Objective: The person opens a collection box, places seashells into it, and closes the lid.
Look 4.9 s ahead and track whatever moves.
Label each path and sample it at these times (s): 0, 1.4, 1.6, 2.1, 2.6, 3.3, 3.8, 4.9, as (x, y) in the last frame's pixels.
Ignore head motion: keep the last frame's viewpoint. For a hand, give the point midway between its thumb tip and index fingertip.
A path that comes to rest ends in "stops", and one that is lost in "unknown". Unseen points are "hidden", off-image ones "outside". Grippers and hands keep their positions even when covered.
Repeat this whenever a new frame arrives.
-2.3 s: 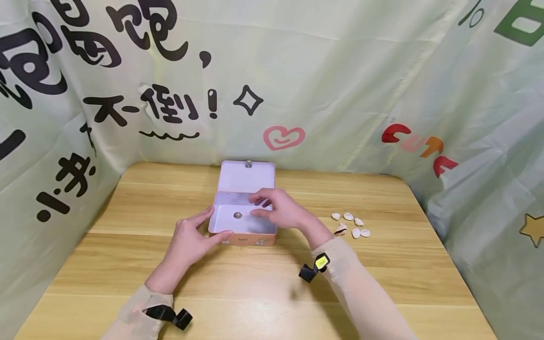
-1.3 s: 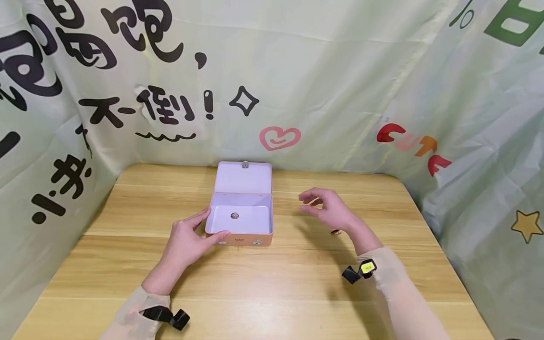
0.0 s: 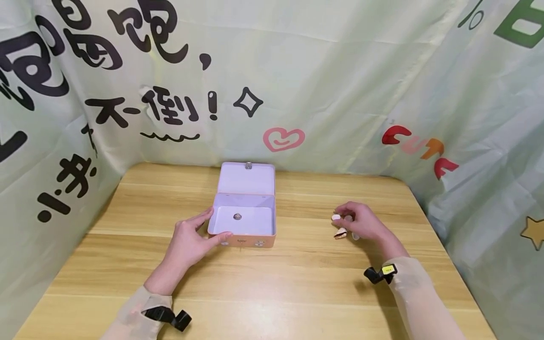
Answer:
small white seashell: (336, 217) (331, 202) (326, 199) (311, 194) (294, 193) (269, 197) (252, 200) (239, 210)
right hand: (341, 217) (335, 203) (330, 201) (315, 198) (298, 197) (273, 202) (256, 205) (243, 213)

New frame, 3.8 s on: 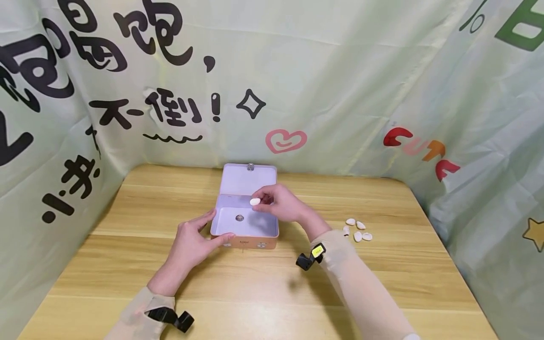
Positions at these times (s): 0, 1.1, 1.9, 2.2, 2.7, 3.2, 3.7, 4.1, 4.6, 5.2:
small white seashell: (255, 201) (242, 211) (246, 220) stops
cream seashell with dark brown edge: (346, 231) (346, 231) (346, 231) (346, 231) (346, 231) (346, 231) (344, 235) (344, 236) (341, 228) (332, 215)
right hand: (259, 207) (245, 214) (269, 208) (288, 211) (320, 213) (345, 217) (348, 236) (347, 240) (343, 232) (334, 220)

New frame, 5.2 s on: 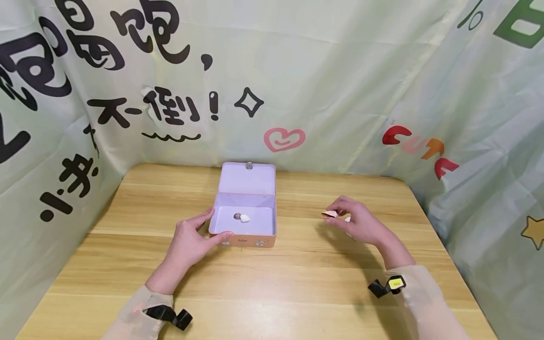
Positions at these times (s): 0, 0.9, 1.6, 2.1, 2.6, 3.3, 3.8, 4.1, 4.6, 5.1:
cream seashell with dark brown edge: (330, 213) (300, 200) (271, 199) (253, 204) (242, 212) (237, 216) (237, 226) stops
right hand: (333, 218) (302, 208) (273, 206) (254, 211) (245, 217) (239, 221) (243, 217) (252, 214) (281, 213) (300, 213)

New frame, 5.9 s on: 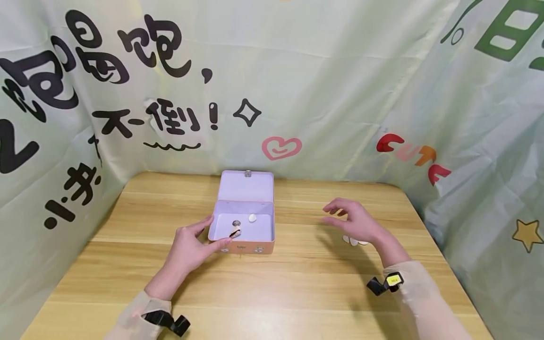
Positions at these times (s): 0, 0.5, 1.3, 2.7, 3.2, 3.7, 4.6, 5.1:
small white seashell: hidden hidden (357, 228) (345, 213) (328, 209) (307, 205) (269, 205) (253, 210)
right hand: (329, 217) (351, 218) (362, 228) (349, 216) (331, 212) (309, 209) (272, 210) (256, 215)

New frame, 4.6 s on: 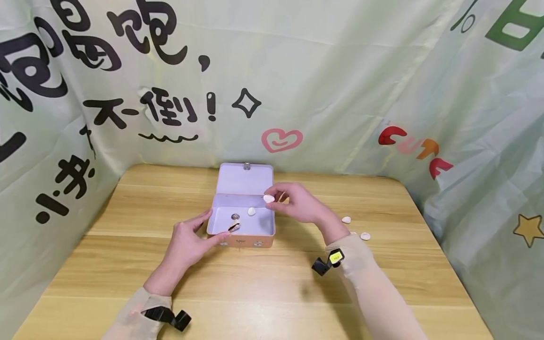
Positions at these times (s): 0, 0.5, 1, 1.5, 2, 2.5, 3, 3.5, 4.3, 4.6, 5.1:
small white seashell: (269, 198) (253, 203) (245, 207) (242, 212) (254, 220) stops
right hand: (272, 204) (256, 209) (249, 213) (246, 214) (254, 211) (275, 210) (305, 211) (331, 209) (351, 217) stops

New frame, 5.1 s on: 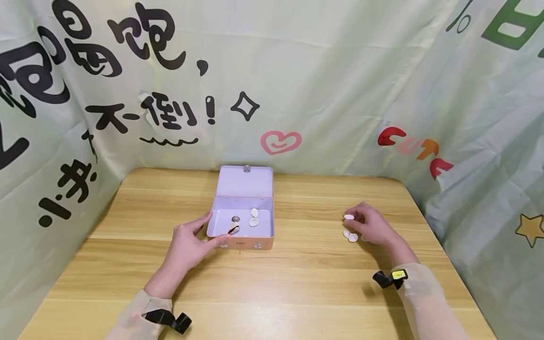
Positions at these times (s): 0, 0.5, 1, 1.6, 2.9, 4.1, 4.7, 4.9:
small white seashell: (348, 217) (342, 210) (326, 206) (306, 201) (258, 204) hidden (251, 225) (251, 225)
right hand: (352, 220) (344, 212) (329, 208) (309, 204) (261, 210) (244, 218) (262, 214) (276, 214)

